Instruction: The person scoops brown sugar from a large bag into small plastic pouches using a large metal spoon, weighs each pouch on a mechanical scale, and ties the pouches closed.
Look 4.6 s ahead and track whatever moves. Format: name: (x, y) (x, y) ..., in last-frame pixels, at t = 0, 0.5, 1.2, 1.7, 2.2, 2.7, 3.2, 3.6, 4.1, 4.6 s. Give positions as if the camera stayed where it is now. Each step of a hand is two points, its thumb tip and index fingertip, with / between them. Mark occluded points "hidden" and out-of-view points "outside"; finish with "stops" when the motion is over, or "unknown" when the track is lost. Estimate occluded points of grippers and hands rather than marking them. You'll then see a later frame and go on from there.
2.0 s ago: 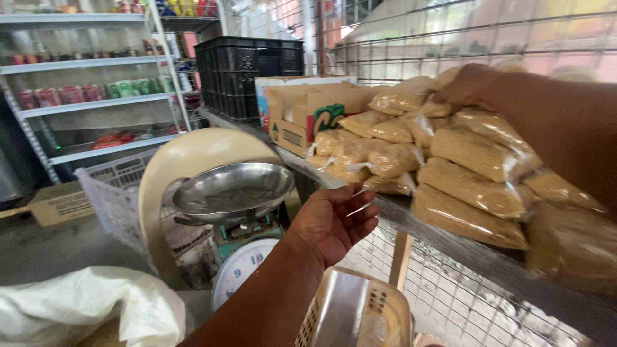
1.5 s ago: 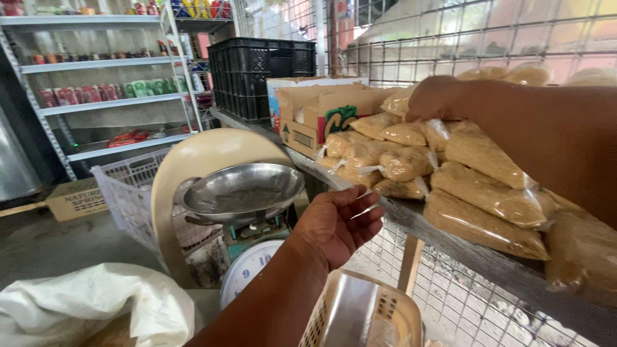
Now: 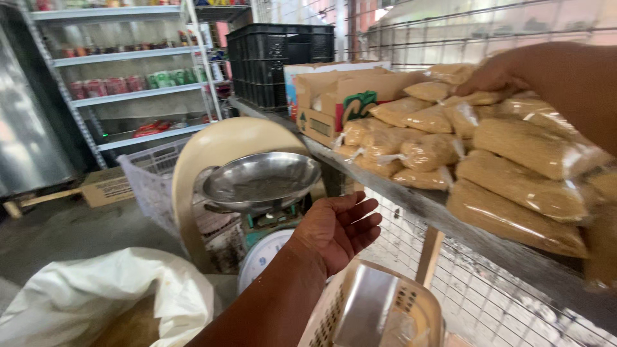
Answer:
beige perforated plastic basket: (374, 310) (374, 310) outside outside outside outside stops
left hand: (354, 196)/(364, 197) (339, 248)/(348, 256) (297, 341)/(303, 309) outside/(289, 342) outside outside outside outside outside outside
right hand: (455, 106)/(470, 96) (392, 111)/(399, 103) (382, 290)/(379, 277) (373, 303)/(368, 289) (363, 311)/(365, 295) (338, 331)/(334, 315) outside/(334, 338) outside/(335, 340) outside/(337, 336) outside/(333, 341)

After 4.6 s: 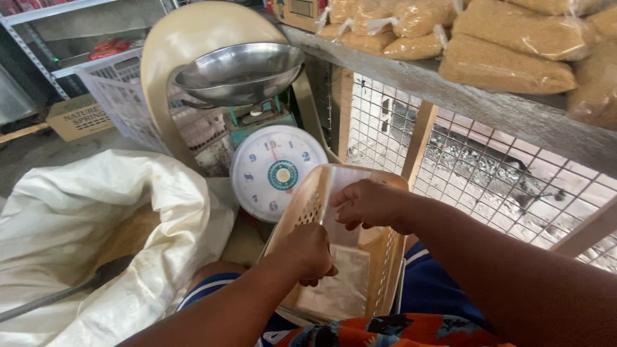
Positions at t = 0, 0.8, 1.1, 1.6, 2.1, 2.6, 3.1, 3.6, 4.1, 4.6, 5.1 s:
small clear plastic pouch: hidden (323, 229) (346, 183) (350, 191) (357, 201) (337, 211) (337, 217) (339, 210) (257, 186) (113, 186) (135, 211)
large metal spoon: (77, 286) (77, 286) (77, 286) (77, 286) (77, 286) (77, 286) (77, 286) (77, 286) (77, 286) (110, 274) (99, 267)
left hand: (332, 273)/(314, 276) (320, 207)/(310, 215) (296, 169)/(295, 170) (307, 168)/(307, 165) (300, 167)/(303, 178) (306, 161)/(301, 169) (300, 154)/(297, 175) (309, 186)/(300, 177) (162, 186)/(168, 175) (53, 296)/(50, 284) (35, 289)/(35, 281)
right hand: (339, 216)/(333, 209) (331, 215)/(327, 216) (339, 158)/(330, 158) (330, 162)/(327, 152) (333, 158)/(325, 148) (293, 164)/(309, 167) (340, 176)/(346, 167) (340, 175)/(335, 166) (228, 147)/(221, 131) (90, 167)/(85, 147) (137, 192)/(125, 180)

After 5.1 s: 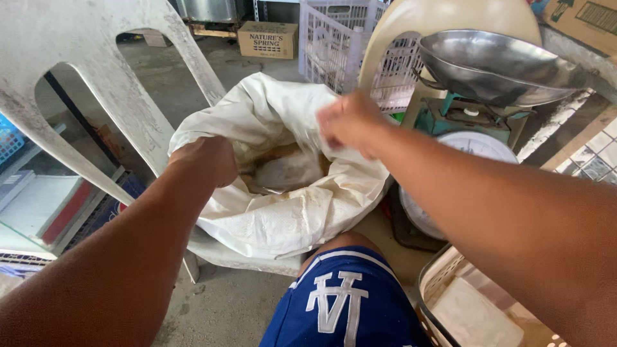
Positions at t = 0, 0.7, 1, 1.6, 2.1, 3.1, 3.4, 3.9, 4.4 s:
small clear plastic pouch: (313, 149) (337, 152) (333, 151) (312, 159) (313, 164) (315, 159) (315, 161) (306, 163) (304, 159)
large metal spoon: (258, 178) (298, 170) (280, 165) (258, 126) (266, 118) (284, 166) (278, 166) (251, 123) (252, 108)
left hand: (221, 172)/(220, 165) (280, 172)/(271, 161) (250, 170)/(253, 174) (221, 134)/(233, 132) (212, 128)/(239, 122) (270, 172)/(269, 167) (257, 174)/(259, 176) (213, 132)/(227, 128) (213, 109)/(227, 113)
right hand: (326, 135)/(319, 118) (352, 155)/(347, 138) (344, 151)/(341, 134) (321, 153)/(324, 148) (319, 146)/(320, 139) (335, 156)/(331, 138) (333, 154)/(331, 135) (319, 141)/(317, 123) (311, 135)/(313, 124)

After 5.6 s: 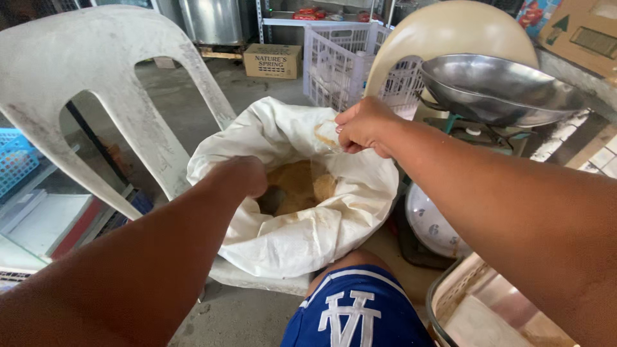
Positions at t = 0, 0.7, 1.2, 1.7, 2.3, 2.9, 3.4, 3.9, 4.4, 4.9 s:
large metal spoon: (268, 197) (267, 163) (266, 116) (273, 109) (267, 179) (274, 183) (265, 124) (272, 111) (251, 156) (276, 203)
left hand: (257, 187)/(254, 182) (226, 160)/(241, 163) (219, 107)/(233, 112) (214, 105)/(217, 114) (247, 171)/(245, 174) (249, 184)/(256, 187) (213, 127)/(231, 123) (215, 111)/(239, 116) (224, 147)/(219, 147) (271, 201)/(271, 201)
right hand: (340, 141)/(336, 126) (333, 147)/(330, 131) (325, 142)/(323, 127) (328, 137)/(325, 125) (339, 141)/(334, 122) (339, 145)/(335, 126) (329, 142)/(327, 129) (328, 136)/(328, 127) (337, 134)/(334, 119) (343, 144)/(338, 126)

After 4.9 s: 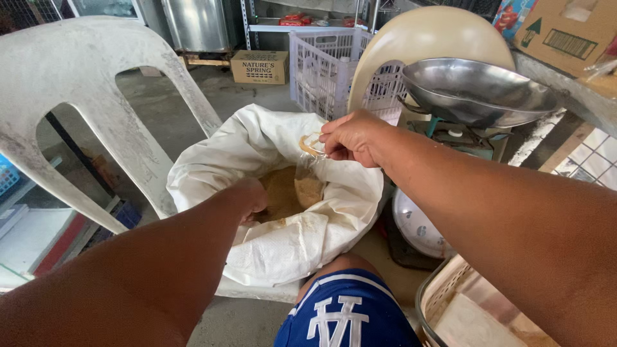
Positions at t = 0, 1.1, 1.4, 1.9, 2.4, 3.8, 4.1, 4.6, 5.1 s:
large metal spoon: (262, 210) (247, 126) (253, 121) (232, 133) (253, 217) (255, 122) (252, 114) (242, 174) (256, 212)
left hand: (258, 209)/(258, 208) (198, 127)/(215, 122) (193, 113)/(194, 123) (176, 132)/(173, 132) (245, 208)/(246, 199) (191, 124)/(193, 128) (190, 112)/(198, 117) (214, 172)/(210, 166) (236, 208)/(237, 205)
right hand: (326, 149)/(321, 131) (313, 147)/(311, 133) (312, 145)/(310, 135) (320, 143)/(315, 125) (329, 148)/(322, 130) (315, 142)/(313, 132) (315, 143)/(313, 130) (325, 144)/(316, 128) (326, 150)/(318, 133)

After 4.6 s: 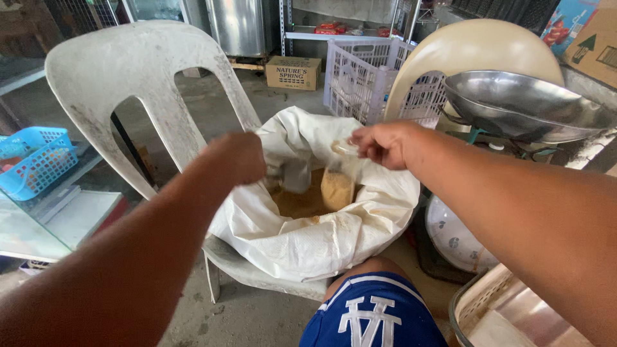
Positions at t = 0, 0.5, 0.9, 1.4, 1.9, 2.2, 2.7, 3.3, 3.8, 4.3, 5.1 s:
large metal spoon: (281, 172) (289, 209) (285, 141) (303, 120) (277, 203) (284, 207) (284, 207) (284, 207) (289, 210) (283, 175) (294, 110)
left hand: (256, 167)/(251, 162) (270, 204)/(271, 201) (242, 147)/(250, 147) (254, 108)/(250, 120) (263, 195)/(256, 193) (323, 157)/(312, 172) (323, 139)/(315, 140) (277, 167)/(272, 167) (278, 210)/(275, 207) (251, 171)/(246, 180) (238, 115)/(252, 114)

